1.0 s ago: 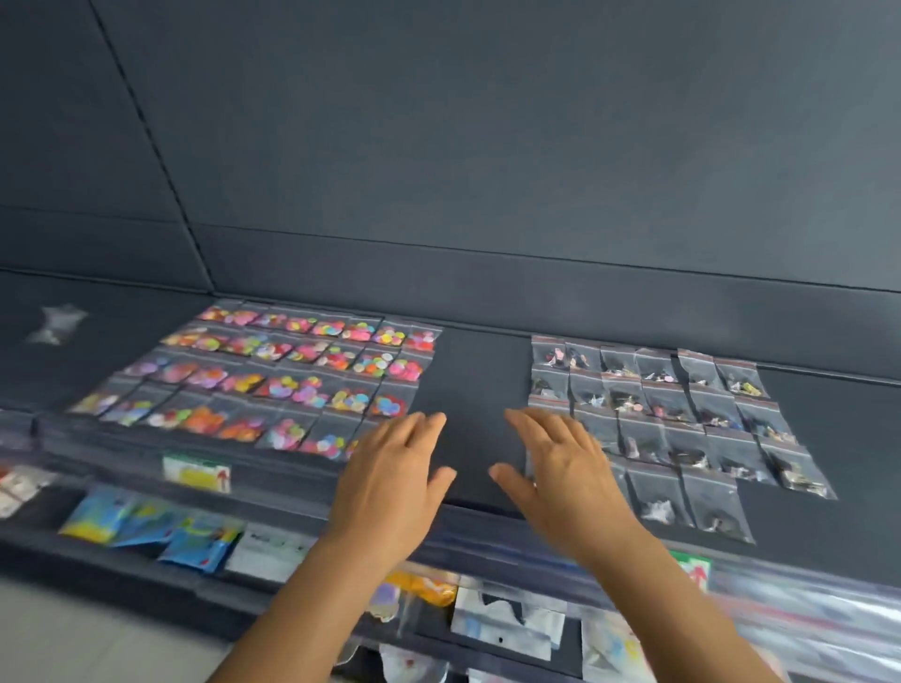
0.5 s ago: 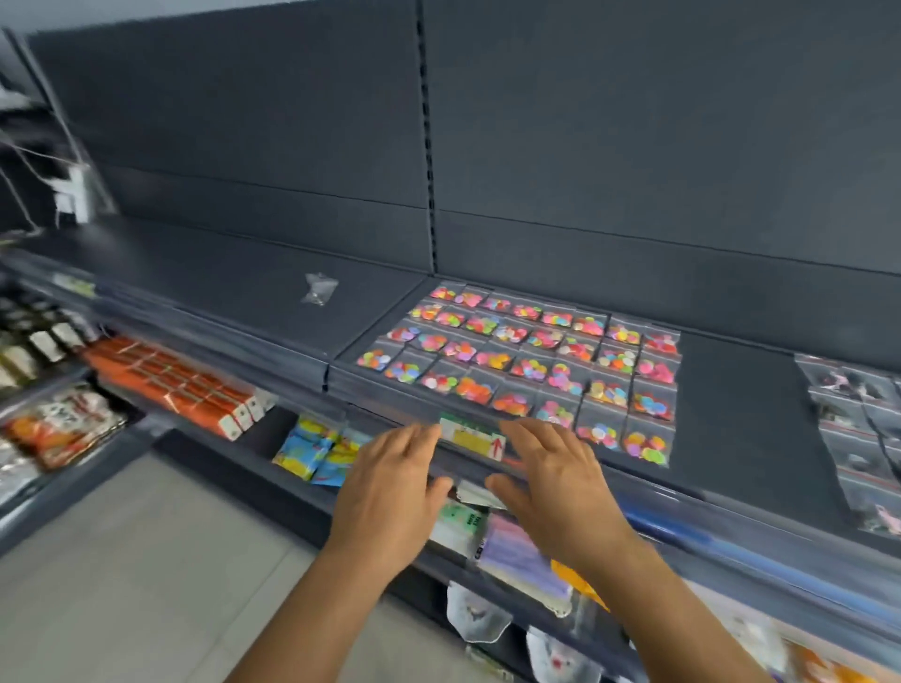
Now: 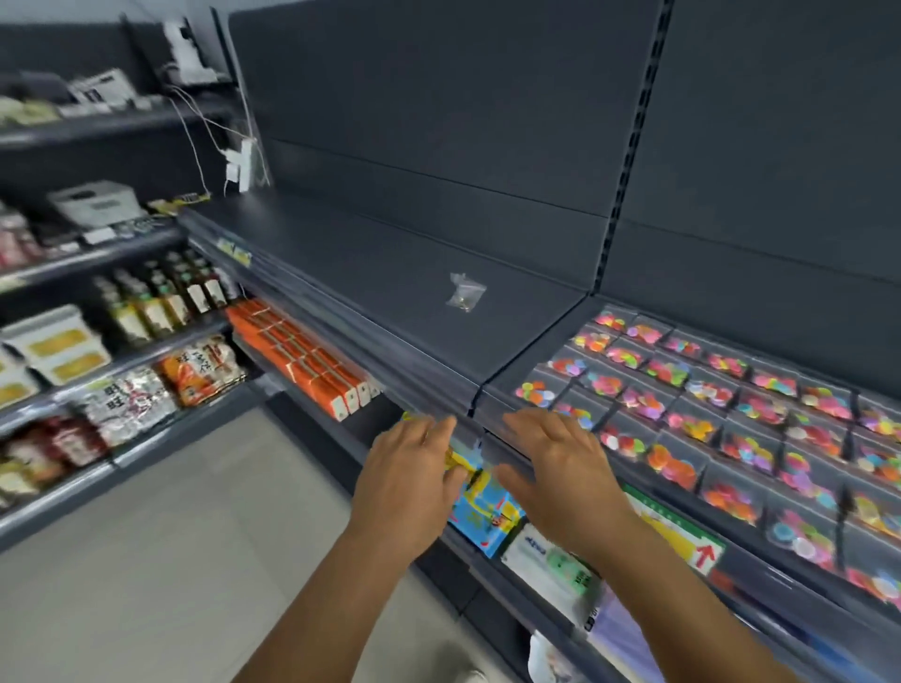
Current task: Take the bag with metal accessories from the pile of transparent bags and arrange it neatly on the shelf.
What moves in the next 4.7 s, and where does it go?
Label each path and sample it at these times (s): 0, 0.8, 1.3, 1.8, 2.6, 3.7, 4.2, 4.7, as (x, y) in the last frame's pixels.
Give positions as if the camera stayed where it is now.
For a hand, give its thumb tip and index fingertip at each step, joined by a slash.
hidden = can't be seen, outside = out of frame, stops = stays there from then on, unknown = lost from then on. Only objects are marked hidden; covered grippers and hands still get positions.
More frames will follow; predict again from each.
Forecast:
clear zip bag of metal accessories: (467, 296) (467, 296) (471, 299) (490, 281) (724, 377) hidden hidden hidden
small clear zip bag: (459, 280) (459, 280) (454, 284) (478, 272) (708, 378) hidden hidden hidden
left hand: (465, 456)/(454, 400) (455, 288)/(455, 262) (448, 267)/(455, 271) (470, 277)/(466, 274) (700, 383)/(702, 376) unknown
right hand: (492, 460)/(501, 405) (467, 298)/(485, 277) (467, 289)/(494, 281) (494, 280)/(492, 278) (740, 362)/(713, 369) unknown

